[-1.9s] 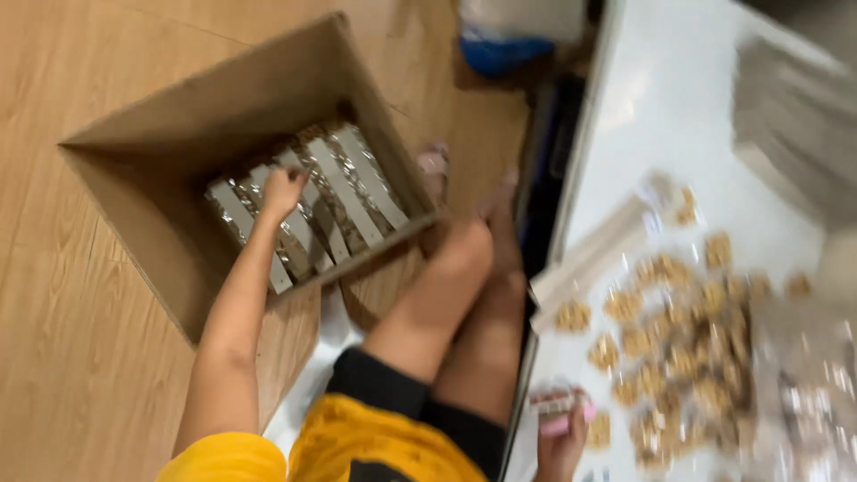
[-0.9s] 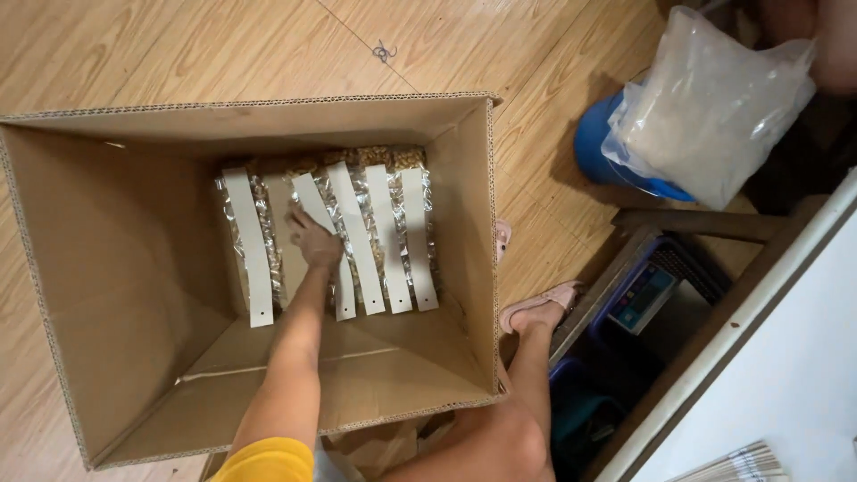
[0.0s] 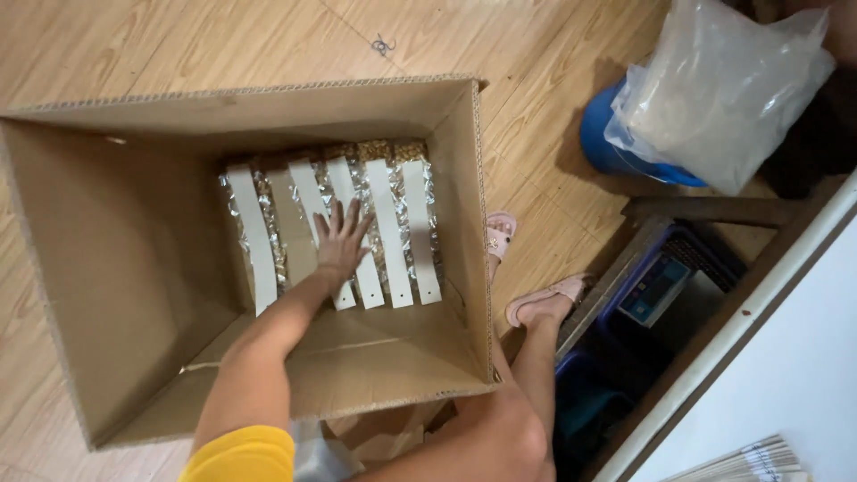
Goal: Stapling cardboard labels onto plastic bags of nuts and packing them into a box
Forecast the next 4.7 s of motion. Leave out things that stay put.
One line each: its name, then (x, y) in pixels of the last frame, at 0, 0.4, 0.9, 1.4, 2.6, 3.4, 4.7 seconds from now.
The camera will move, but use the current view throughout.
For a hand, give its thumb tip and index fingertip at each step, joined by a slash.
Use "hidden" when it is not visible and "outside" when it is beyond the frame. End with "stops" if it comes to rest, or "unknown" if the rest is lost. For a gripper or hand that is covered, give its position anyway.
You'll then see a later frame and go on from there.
labelled cardboard strip: hidden hidden hidden hidden (648, 449) (651, 449) outside
cardboard strip with nut bags attached: (319, 230) (315, 225) (316, 228) (314, 238) (405, 329) stops
cardboard strip with nut bags attached: (355, 233) (346, 239) (344, 238) (492, 467) stops
left hand: (367, 248)/(371, 215) (337, 292)/(371, 286) (368, 261)/(363, 263) (319, 215)/(294, 187) (538, 471)/(559, 454) outside/(571, 450) outside
right hand: (585, 271)/(550, 268) (593, 271)/(554, 266) (599, 275)/(561, 265) (579, 268)/(547, 258) outside outside outside

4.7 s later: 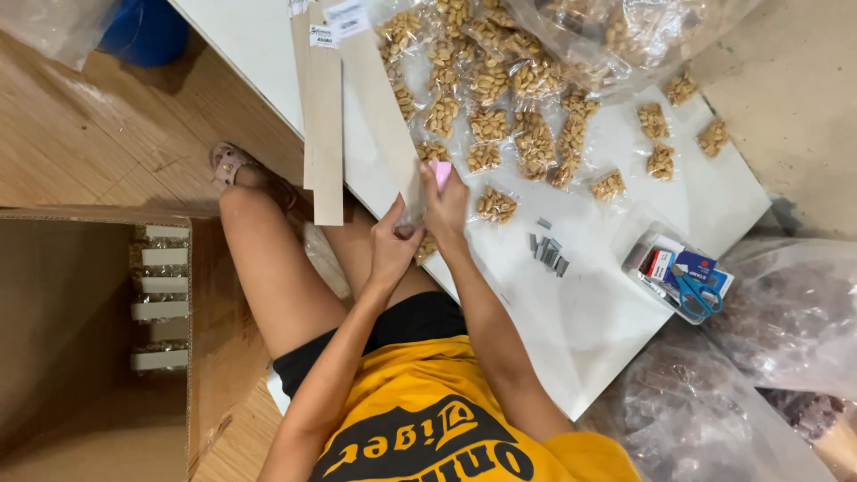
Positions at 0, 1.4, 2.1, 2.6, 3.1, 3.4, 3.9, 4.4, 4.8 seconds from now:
pink stapler: (437, 178) (461, 162) (525, 191) (464, 159) (499, 174) (553, 191) (451, 169) (445, 157) (502, 181)
labelled cardboard strip: (378, 114) (419, 97) (376, 126) (381, 105) (398, 144) (393, 142) (384, 141) (397, 146) (379, 158)
small bag of nuts: (497, 205) (439, 225) hidden hidden hidden hidden hidden hidden hidden
small bag of nuts: (483, 157) (483, 157) (483, 157) (483, 157) (483, 157) (483, 157) (483, 157) (483, 157) (476, 177)
left hand: (425, 228)/(402, 192) (442, 220)/(439, 233) (421, 207)/(424, 213) (432, 209)/(425, 231) (435, 205)/(432, 229) (432, 207)/(432, 217) (433, 208)/(437, 230) (436, 212)/(443, 222) (410, 198)/(414, 208)
right hand: (423, 167)/(432, 169) (443, 149)/(454, 153) (490, 201)/(508, 179) (429, 148)/(464, 140) (510, 187)/(513, 164) (529, 189)/(543, 180) (438, 182)/(446, 157) (411, 154)/(434, 143) (475, 178)/(497, 164)

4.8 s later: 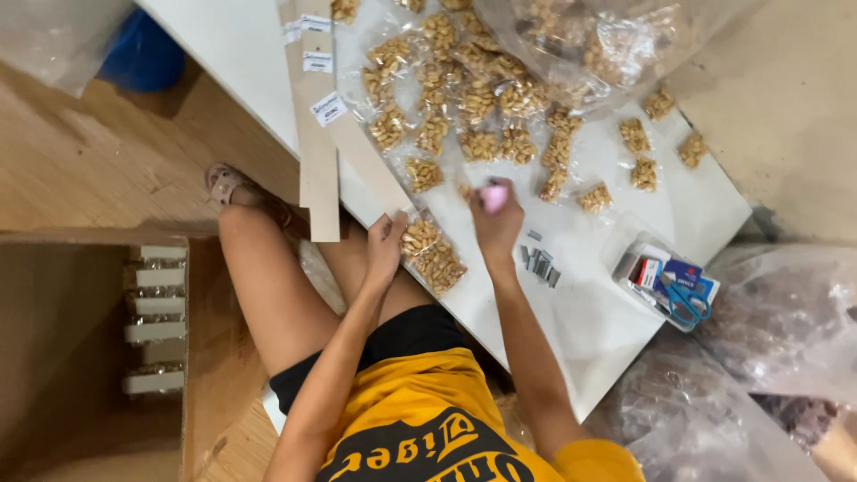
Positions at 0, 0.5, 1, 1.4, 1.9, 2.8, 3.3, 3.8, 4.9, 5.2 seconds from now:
pink stapler: (494, 197) (456, 183) (458, 151) (502, 150) (476, 217) (435, 161) (494, 193) (469, 179) (503, 182) (445, 248)
labelled cardboard strip: (374, 177) (365, 169) (380, 173) (357, 183) (390, 186) (405, 194) (409, 210) (412, 213) (416, 213) (411, 219)
small bag of nuts: (469, 193) (416, 225) hidden hidden hidden hidden hidden hidden hidden hidden
left hand: (404, 215)/(409, 225) (410, 214)/(413, 232) (406, 212)/(408, 218) (377, 198)/(383, 207) (396, 215)/(404, 217) (441, 224)/(444, 236) (397, 204)/(414, 216) (427, 217)/(429, 230) (420, 206)/(423, 217) (384, 197)/(409, 206)
right hand: (468, 194)/(488, 180) (429, 177)/(458, 169) (430, 149)/(449, 144) (473, 172)/(495, 148) (446, 239)/(460, 220) (401, 158)/(423, 161) (477, 193)/(489, 180) (446, 182)/(468, 165) (480, 174)/(498, 162) (436, 243)/(432, 226)

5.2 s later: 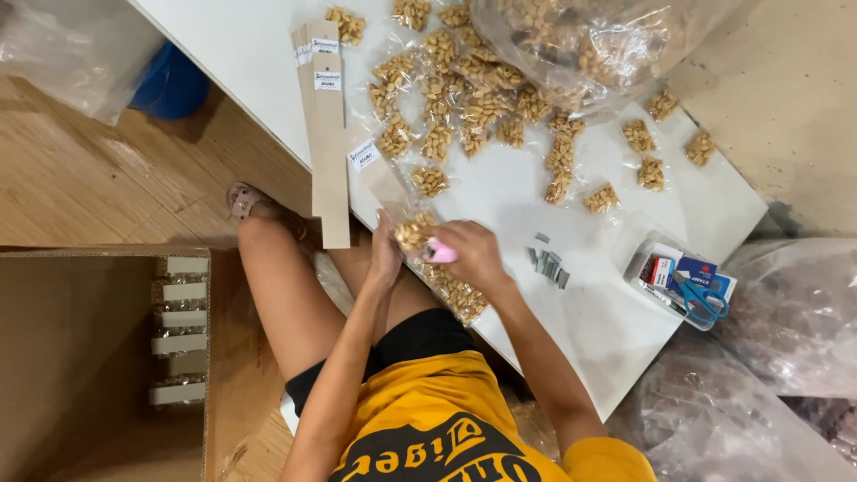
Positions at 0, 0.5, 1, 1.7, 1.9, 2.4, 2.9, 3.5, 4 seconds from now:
pink stapler: (441, 250) (556, 172) (456, 204) (463, 162) (441, 234) (445, 277) (457, 290) (453, 286) (427, 229)
labelled cardboard strip: (408, 225) (416, 223) (411, 229) (436, 251) (420, 231) stops
left hand: (380, 203)/(405, 211) (414, 216)/(418, 219) (405, 215)/(412, 238) (438, 223)/(390, 194) (434, 257)/(442, 240) (389, 233)/(419, 238) (421, 233)/(446, 251) (416, 236)/(441, 246) (408, 237)/(396, 215)
right hand: (431, 246)/(426, 229) (523, 183)/(555, 164) (430, 208)/(441, 197) (442, 158)/(457, 136) (446, 214)/(425, 224) (493, 245)/(484, 248) (488, 231)/(483, 220) (458, 288)/(455, 214) (437, 250)/(446, 222)

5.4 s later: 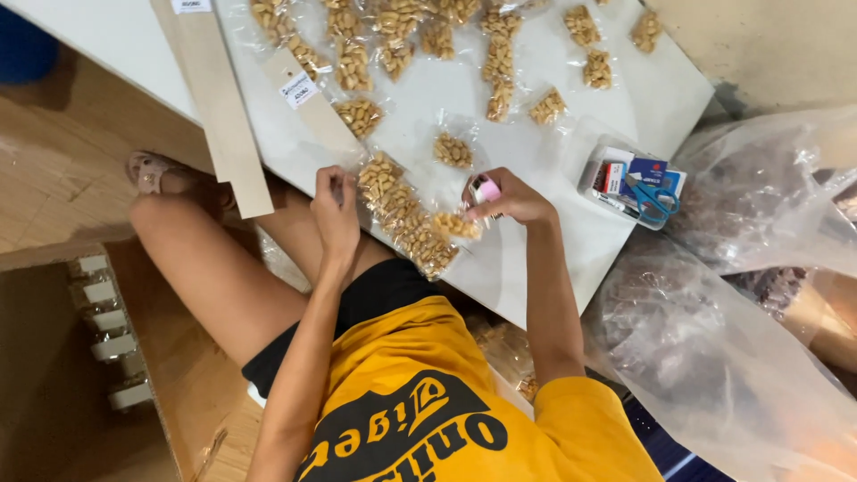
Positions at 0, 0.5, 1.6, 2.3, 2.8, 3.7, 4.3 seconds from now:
pink stapler: (482, 191) (456, 224) (359, 116) (418, 182) (368, 110) (415, 101) (394, 100)
labelled cardboard strip: (359, 163) (385, 182) (369, 189) (378, 192) (369, 200) (364, 207) (338, 201)
small bag of nuts: (453, 150) (453, 150) (453, 150) (387, 180) (372, 193) hidden hidden
small bag of nuts: (455, 225) (421, 228) hidden hidden hidden hidden hidden
left hand: (350, 177)/(348, 175) (380, 179)/(380, 175) (372, 185)/(382, 205) (341, 168)/(364, 173) (352, 168)/(359, 200) (320, 168)/(327, 173) (282, 171)/(288, 181)
right hand: (465, 218)/(471, 204) (458, 244)/(446, 226) (327, 113)/(351, 98) (399, 188)/(403, 159) (332, 111)/(356, 88) (396, 124)/(415, 100) (374, 124)/(407, 105)

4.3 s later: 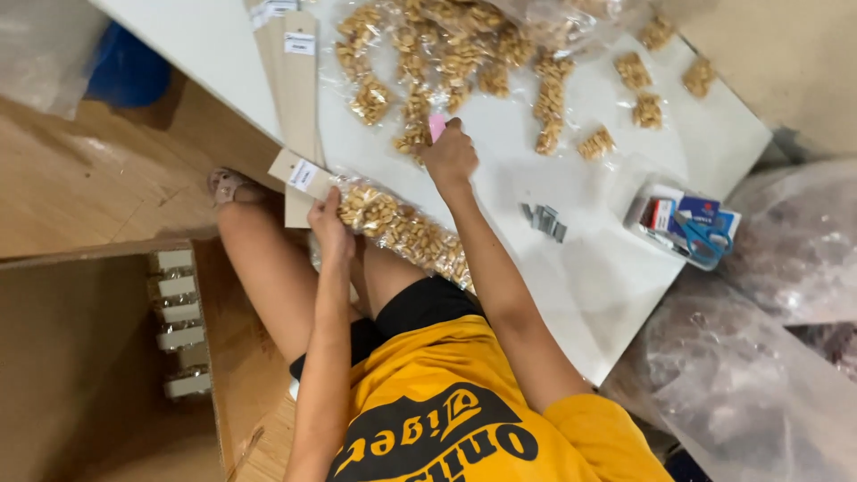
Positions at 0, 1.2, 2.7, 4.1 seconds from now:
pink stapler: (438, 129) (457, 194) (397, 150) (384, 282)
labelled cardboard strip: (379, 218) (427, 229) (427, 240) (143, 440)
small bag of nuts: (412, 143) (415, 216) hidden hidden
left hand: (330, 187)/(334, 197) (349, 194)/(375, 180) (417, 205)/(413, 223) (118, 450)/(122, 440)
right hand: (418, 149)/(449, 133) (428, 220)/(440, 185) (365, 161)/(391, 139) (370, 273)/(367, 272)

